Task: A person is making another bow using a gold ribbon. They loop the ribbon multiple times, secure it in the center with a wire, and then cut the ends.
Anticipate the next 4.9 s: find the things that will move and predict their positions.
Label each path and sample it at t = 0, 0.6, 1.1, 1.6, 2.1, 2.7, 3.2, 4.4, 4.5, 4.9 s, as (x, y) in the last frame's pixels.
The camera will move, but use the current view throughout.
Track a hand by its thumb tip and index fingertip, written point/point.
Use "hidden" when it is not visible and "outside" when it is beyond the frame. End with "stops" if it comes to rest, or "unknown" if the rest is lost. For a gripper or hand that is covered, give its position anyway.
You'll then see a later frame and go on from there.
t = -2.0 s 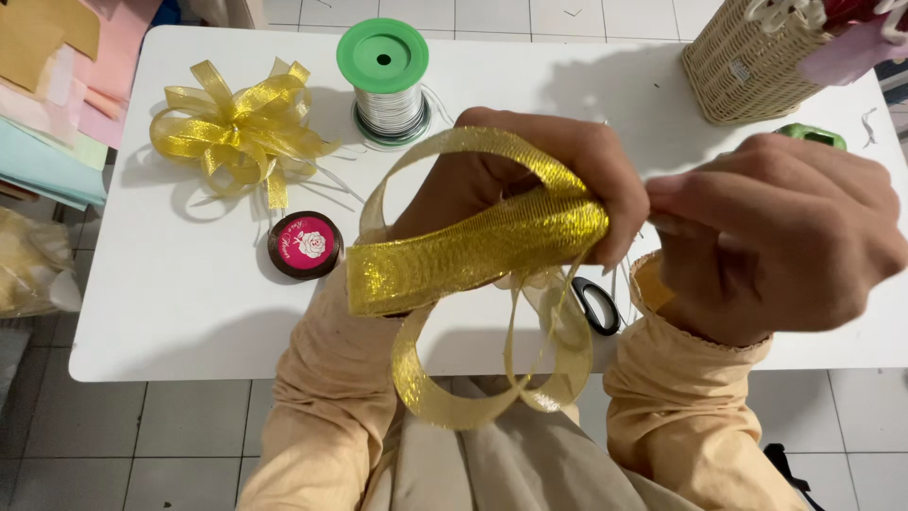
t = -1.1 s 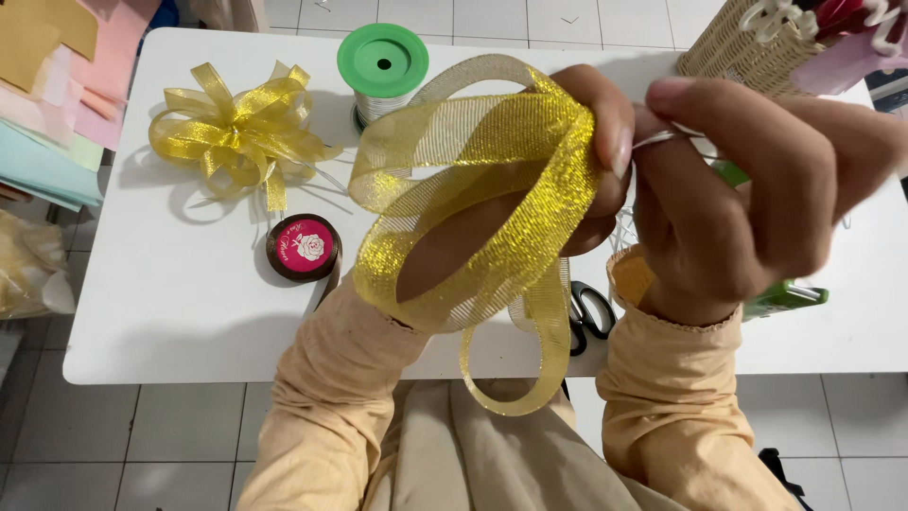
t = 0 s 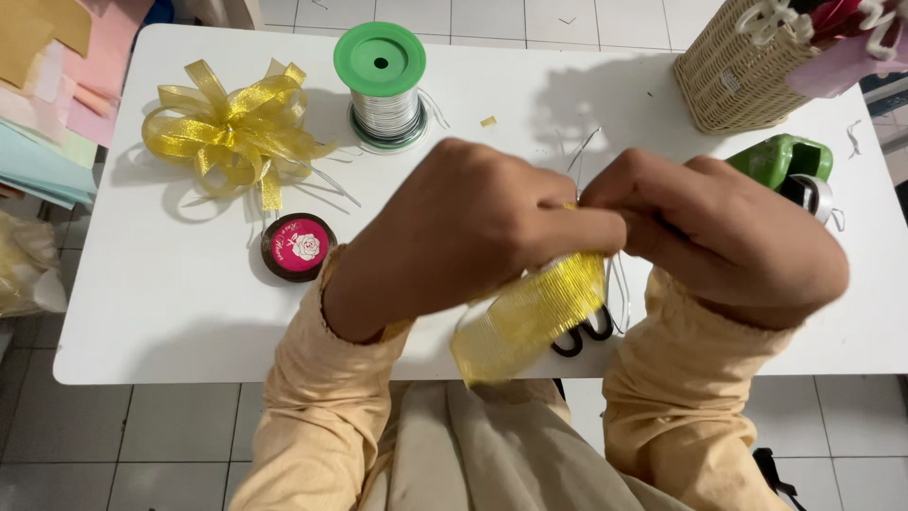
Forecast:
gold ribbon bow: (536, 309) (499, 331) (508, 228) (534, 239) (597, 286) (564, 276) (559, 366) (575, 271) (581, 263) (586, 208)
silver twist-tie wire: hidden hidden (669, 148) hidden hidden (694, 236) hidden (701, 212) (674, 214) (642, 151)
left hand: (541, 204)/(592, 238) (539, 241)/(574, 279) (576, 186)/(603, 139) (623, 197)/(610, 196) (604, 240)/(626, 229) (637, 267)/(622, 249) (559, 280)/(575, 308) (617, 260)/(616, 220) (616, 223)/(616, 211) (621, 182)/(617, 159)
right hand: (617, 221)/(593, 218) (587, 250)/(557, 253) (657, 155)/(655, 151) (659, 183)/(636, 214) (646, 247)/(648, 248) (660, 228)/(649, 232) (590, 317)/(606, 328) (677, 192)/(716, 243) (661, 226)/(691, 234) (605, 158)/(645, 161)

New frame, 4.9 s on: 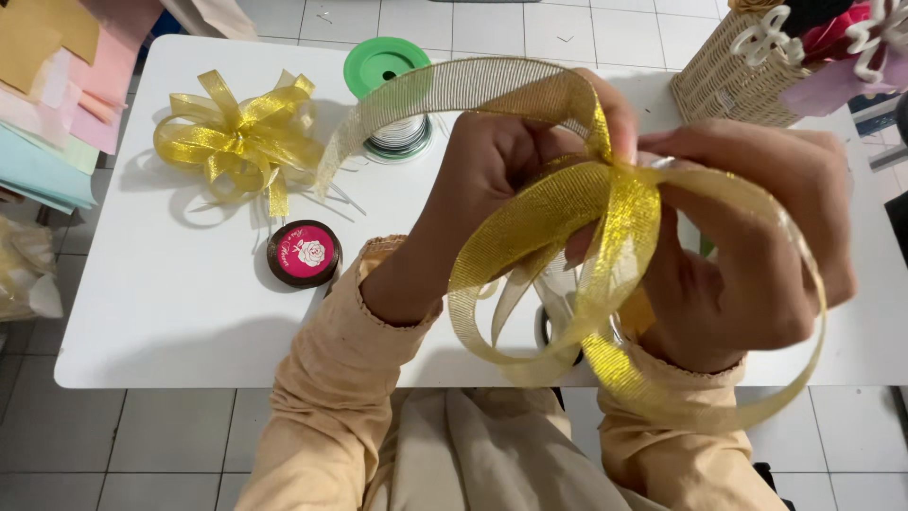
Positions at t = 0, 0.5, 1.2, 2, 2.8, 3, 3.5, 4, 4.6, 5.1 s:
gold ribbon bow: (603, 213) (613, 249) (648, 264) (663, 287) (639, 186) (625, 238) (656, 235) (662, 245) (641, 227) (574, 94)
left hand: (638, 187)/(631, 167) (596, 208)/(617, 222) (648, 294)/(657, 192) (642, 330)/(756, 110) (540, 199)/(468, 173) (611, 192)/(616, 184) (578, 171)/(594, 180) (612, 226)/(578, 217) (572, 153)/(592, 168) (475, 21)/(482, 52)
right hand: (618, 167)/(655, 170) (678, 188)/(664, 243) (652, 308)/(663, 268) (707, 236)/(668, 201) (624, 171)/(628, 160) (600, 206)/(600, 191) (616, 210)/(624, 196) (611, 201)/(634, 195) (638, 140)/(642, 167) (553, 151)/(556, 113)

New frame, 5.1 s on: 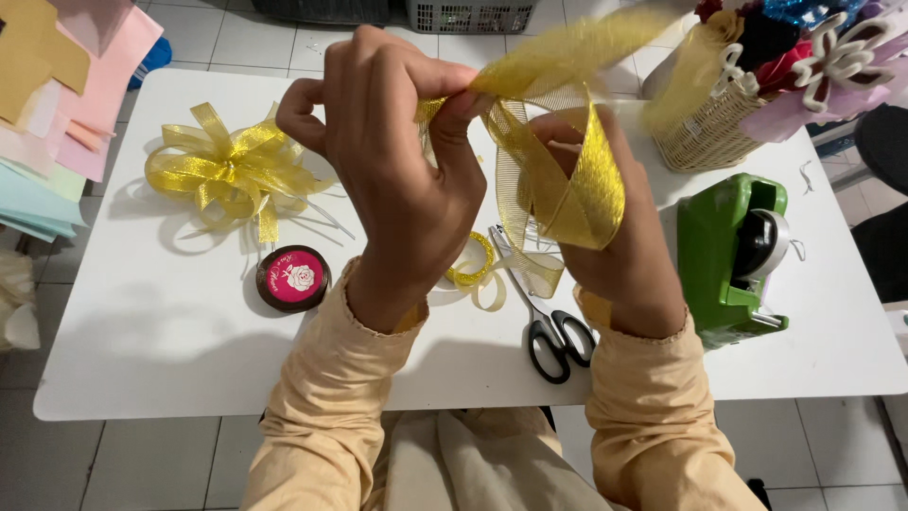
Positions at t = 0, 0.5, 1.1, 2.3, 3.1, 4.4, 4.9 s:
gold ribbon bow: (546, 128) (522, 100) (522, 93) (497, 104) (480, 101) (493, 106) (494, 105)
silver twist-tie wire: hidden (559, 134) (631, 168) (586, 91) (612, 73) (630, 61) (644, 55)
left hand: (454, 67)/(461, 92) (506, 111)/(481, 140) (496, 105)/(480, 111) (474, 66)/(456, 91) (439, 50)/(430, 74) (425, 59)/(417, 69) (420, 61)/(412, 51)
right hand: (531, 177)/(532, 143) (611, 133)/(599, 138) (557, 128)/(611, 156) (534, 170)/(553, 149) (594, 141)/(593, 131) (717, 120)/(692, 127) (653, 108)/(690, 111)

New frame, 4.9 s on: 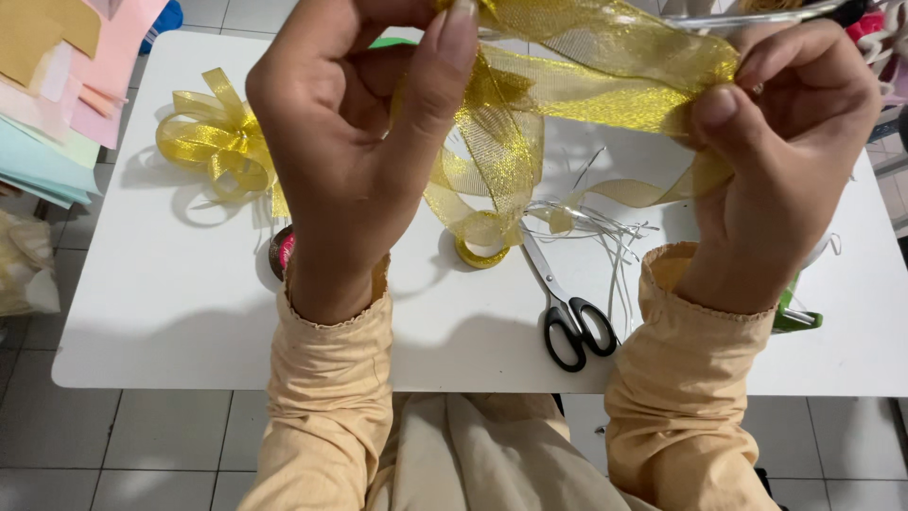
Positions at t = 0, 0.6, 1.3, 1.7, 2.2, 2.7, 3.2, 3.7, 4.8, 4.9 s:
gold ribbon bow: (532, 78) (492, 70) (487, 304) (494, 294) (504, 288) (497, 295) (492, 261) (471, 249) (453, 300) (461, 309)
black-handled scissors: (563, 304) (563, 304) (563, 304) (563, 304) (563, 304) (563, 304) (563, 304) (562, 291) (613, 390) (600, 390)
silver twist-tie wire: (724, 20) (631, 33) hidden hidden hidden hidden hidden hidden hidden hidden
left hand: (458, 22)/(448, 12) (431, 12)/(418, 32) (643, 141)/(635, 114) (652, 163)/(621, 165) (637, 195)/(606, 213) (637, 207)/(610, 235) (592, 145)/(555, 198) (559, 116)/(500, 170) (592, 187)/(552, 241) (611, 211)/(542, 254)
right hand: (709, 85)/(749, 90) (600, 128)/(658, 99) (597, 206)/(640, 169) (632, 186)/(666, 148) (663, 154)/(699, 118) (672, 115)/(727, 116) (675, 208)/(677, 201) (558, 337)/(593, 323) (644, 491)/(585, 425) (634, 490)/(575, 412)

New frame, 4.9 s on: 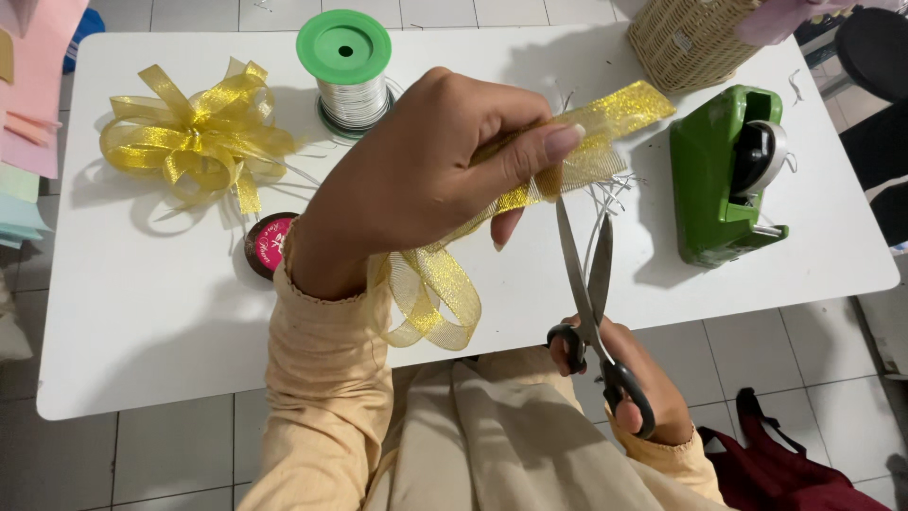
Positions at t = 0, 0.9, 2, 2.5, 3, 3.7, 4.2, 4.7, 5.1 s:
gold ribbon bow: (447, 263) (461, 286) (443, 290) (459, 330) (462, 325) (477, 327) (478, 334) (472, 337) (468, 335)
black-handled scissors: (592, 326) (620, 316) (628, 330) (635, 313) (630, 310) (652, 311) (661, 309) (659, 310) (649, 288)
left hand: (578, 140)/(518, 197) (600, 169)/(557, 218) (572, 157)/(534, 222) (628, 231)/(538, 255) (618, 203)/(568, 255) (649, 246)/(624, 247) (659, 249)/(615, 270) (651, 253)/(610, 267) (643, 227)/(599, 249)
right hand: (635, 412)/(571, 357) (670, 409)/(594, 350) (703, 423)/(596, 346) (692, 418)/(596, 342) (686, 406)/(595, 341) (720, 419)/(608, 328) (718, 417)/(622, 314) (690, 414)/(615, 324) (651, 377)/(618, 325)

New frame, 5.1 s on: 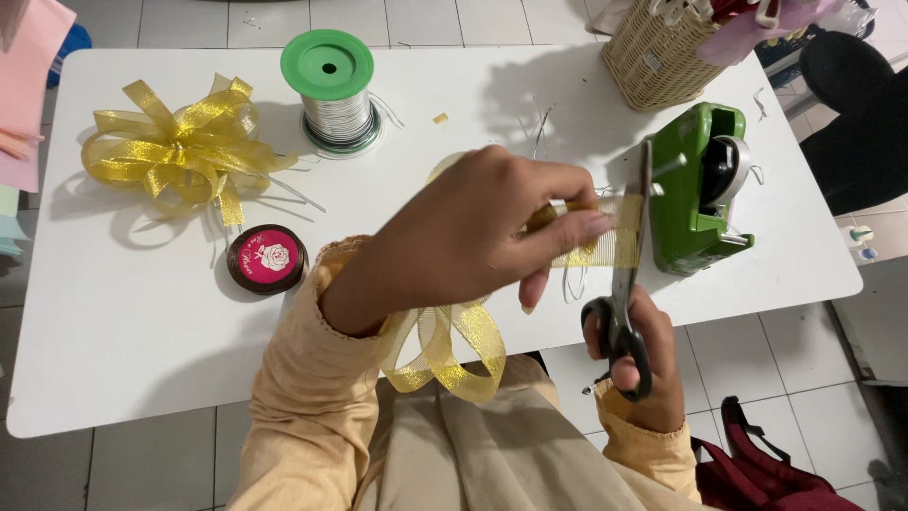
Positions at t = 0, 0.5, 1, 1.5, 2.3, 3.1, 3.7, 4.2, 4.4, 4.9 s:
gold ribbon bow: (447, 334) (430, 238) (465, 182) (440, 150) (571, 95) (579, 105) (565, 112) (543, 135) (509, 111) (459, 45)
black-handled scissors: (624, 291) (511, 302) (483, 283) stops
silver twist-tie wire: hidden (497, 40) (416, 74) (400, 18) (504, 177) (508, 197) (559, 219) (536, 208) hidden hidden
left hand: (609, 227)/(571, 250) outside (254, 31)/outside (268, 38)/(319, 22) (437, 22)/outside (574, 120)/outside (490, 22)/outside (451, 187)/outside (455, 210)/outside (499, 176)/outside
right hand: (626, 375)/(597, 328) (527, 323)/(539, 303) (516, 249)/(558, 152) (440, 197)/(457, 122) (593, 74)/(602, 61) (585, 98)/(614, 101) (574, 116)/(588, 119) (566, 143)/(568, 132) (606, 110)/(616, 56) (621, 84)/(573, 68)

